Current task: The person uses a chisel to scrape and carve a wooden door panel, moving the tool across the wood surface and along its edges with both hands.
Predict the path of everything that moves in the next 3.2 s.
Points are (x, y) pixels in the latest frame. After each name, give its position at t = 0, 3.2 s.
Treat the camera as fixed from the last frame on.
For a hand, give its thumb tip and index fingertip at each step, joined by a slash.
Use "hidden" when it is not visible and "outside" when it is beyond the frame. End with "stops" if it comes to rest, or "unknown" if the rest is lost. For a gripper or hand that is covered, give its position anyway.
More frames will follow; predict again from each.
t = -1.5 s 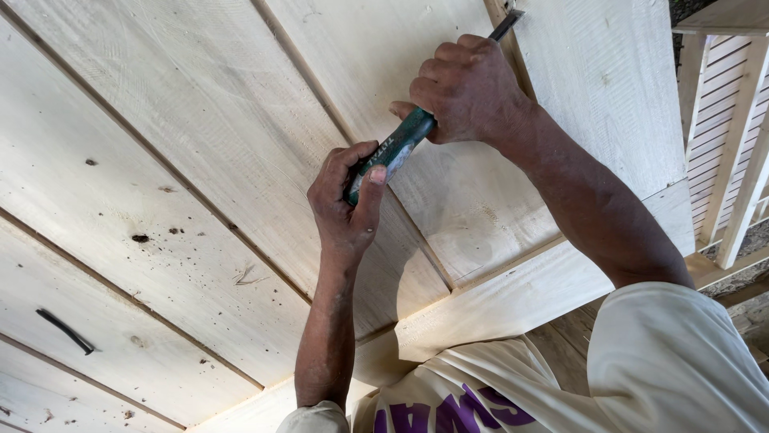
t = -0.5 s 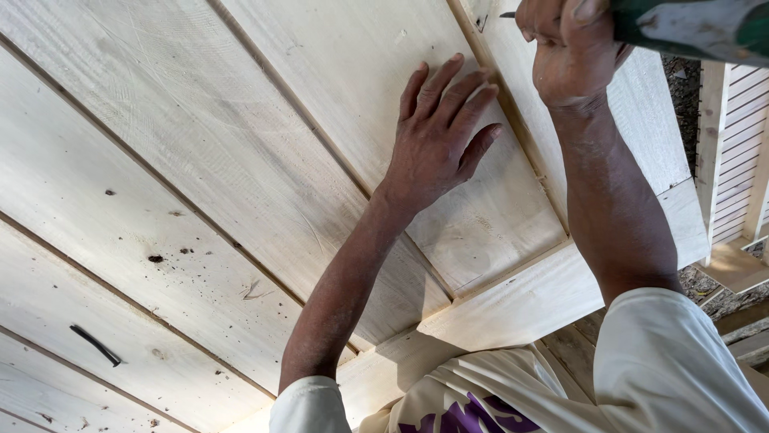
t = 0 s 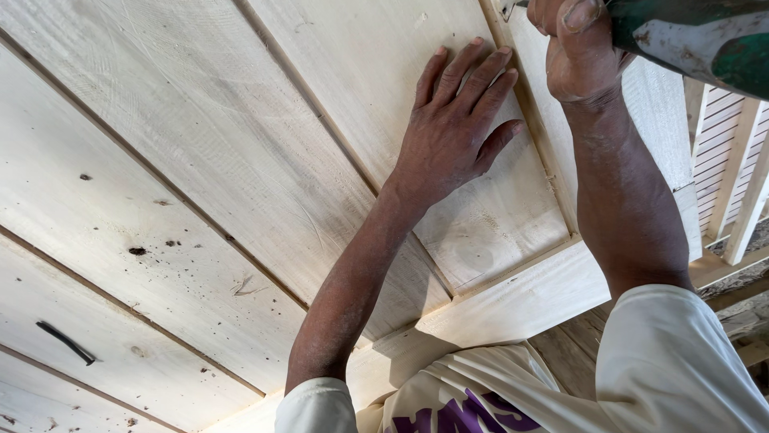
left hand: (523, 127)/(512, 73) (403, 372)/(410, 348)
right hand: (579, 21)/(566, 32) (337, 338)/(362, 282)

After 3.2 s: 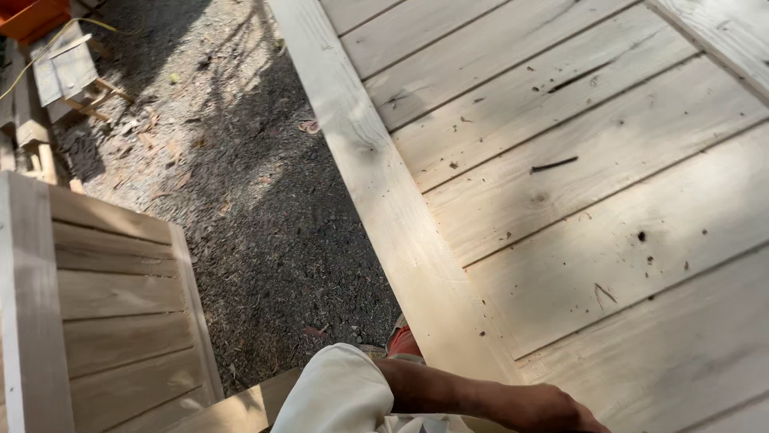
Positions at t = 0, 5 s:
left hand: (588, 430)/outside (659, 164)/(654, 139)

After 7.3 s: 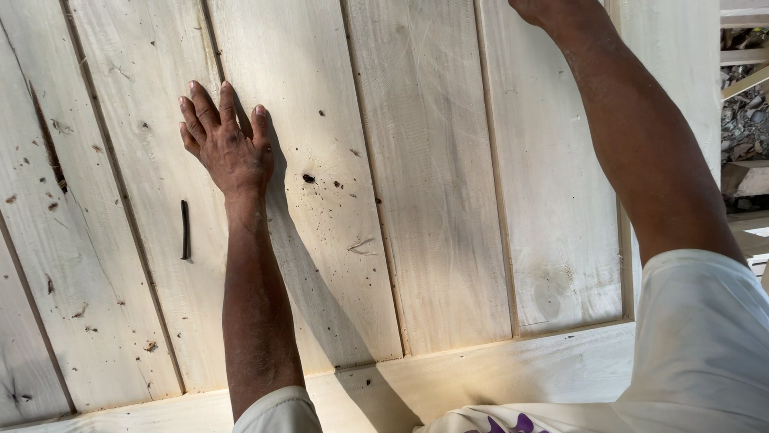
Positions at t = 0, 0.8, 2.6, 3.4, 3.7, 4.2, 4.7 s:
green-handled chisel: hidden hidden (406, 61) (429, 52) (329, 11) (166, 43) hidden
left hand: (259, 105)/(226, 84) (255, 101)/(223, 79) (103, 128)/(54, 97) (102, 128)/(55, 98) (101, 128)/(54, 97) (111, 129)/(60, 99) (111, 128)/(54, 96)

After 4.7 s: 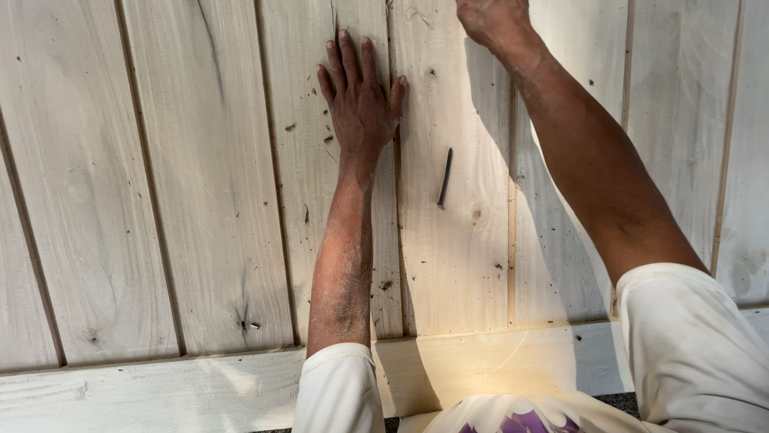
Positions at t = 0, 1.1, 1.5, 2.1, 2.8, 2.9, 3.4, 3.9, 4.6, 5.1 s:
green-handled chisel: hidden outside outside (612, 11) (606, 9) (605, 9) (335, 11) (323, 4) outside (352, 180)
left hand: (402, 78)/(362, 41) (402, 79)/(362, 43) (401, 79)/(361, 45) (401, 83)/(361, 49) (399, 73)/(359, 37) (392, 79)/(349, 43) (310, 93)/(294, 67) (179, 100)/(139, 61) (178, 98)/(132, 59) (167, 93)/(107, 60)
right hand: outside/(465, 14) outside outside (613, 22)/(621, 15) (616, 5)/(615, 7) (594, 21)/(598, 16) (338, 32)/outside (318, 7)/outside (351, 3)/(354, 1) (339, 200)/(363, 172)

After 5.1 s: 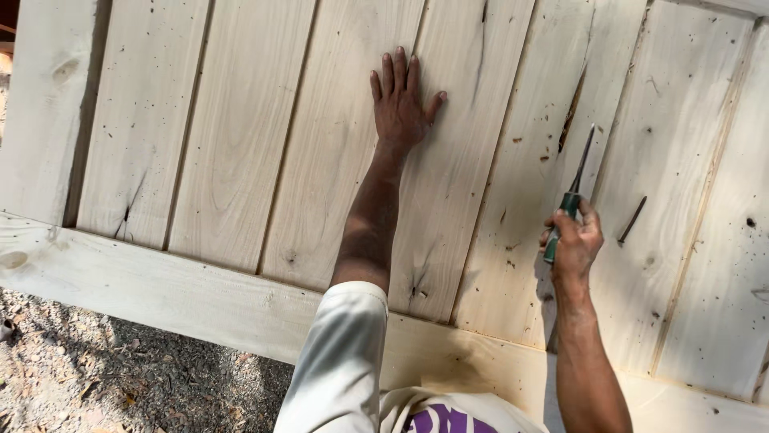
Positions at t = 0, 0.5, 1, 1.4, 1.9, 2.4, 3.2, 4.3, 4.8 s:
green-handled chisel: (572, 197) (543, 267) (465, 53) (469, 23) (517, 33) (458, 16) (477, 18) (400, 83) outside
left hand: (442, 87)/(408, 51) (379, 109)/(344, 75) (339, 40)/(315, 1) (338, 38)/(316, 0) (339, 37)/outside (342, 39)/(320, 1) (342, 38)/(322, 0) (270, 21)/outside (209, 0)/outside
right hand: (559, 211)/(577, 194) (536, 286)/(552, 263) (462, 70)/(477, 47) (466, 34)/(476, 18) (516, 51)/(523, 30) (455, 31)/(466, 3) (476, 35)/(489, 12) (398, 103)/(414, 78) (348, 12)/outside

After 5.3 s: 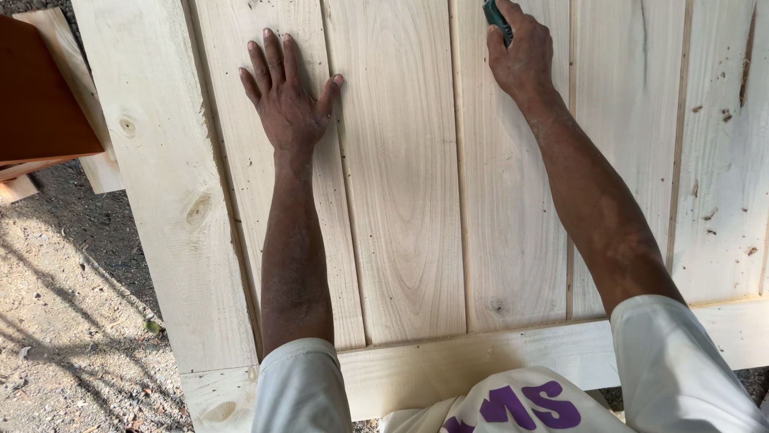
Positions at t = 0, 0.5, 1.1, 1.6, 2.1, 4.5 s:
green-handled chisel: (493, 13) (583, 13) (393, 31) (416, 22) (328, 37) (292, 311)
right hand: (494, 32)/(502, 2) (586, 25)/(587, 3) (402, 53)/(405, 20) (423, 31)/(421, 12) (340, 55)/(339, 23) (286, 324)/(279, 335)

